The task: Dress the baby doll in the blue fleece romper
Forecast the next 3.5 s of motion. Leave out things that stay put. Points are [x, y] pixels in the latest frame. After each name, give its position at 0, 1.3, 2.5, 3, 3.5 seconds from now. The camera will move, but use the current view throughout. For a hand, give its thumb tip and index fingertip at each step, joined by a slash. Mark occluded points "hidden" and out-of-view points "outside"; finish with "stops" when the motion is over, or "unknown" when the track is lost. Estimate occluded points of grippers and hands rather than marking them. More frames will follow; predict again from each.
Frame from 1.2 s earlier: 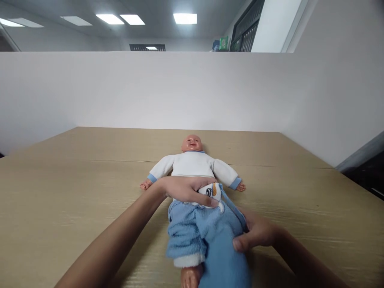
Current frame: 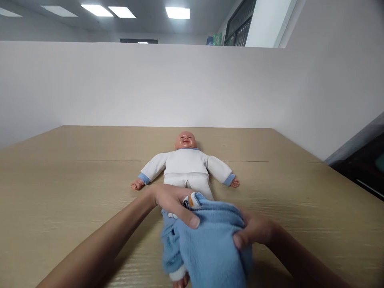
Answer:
blue fleece romper: [207, 236] [201, 221] [216, 249] [208, 254] [202, 234]
left hand: [187, 246]/[200, 228] [191, 226]/[203, 224] [208, 249]/[211, 214] [204, 258]/[211, 215] [201, 245]/[207, 207]
right hand: [243, 257]/[202, 222] [238, 245]/[200, 219] unknown

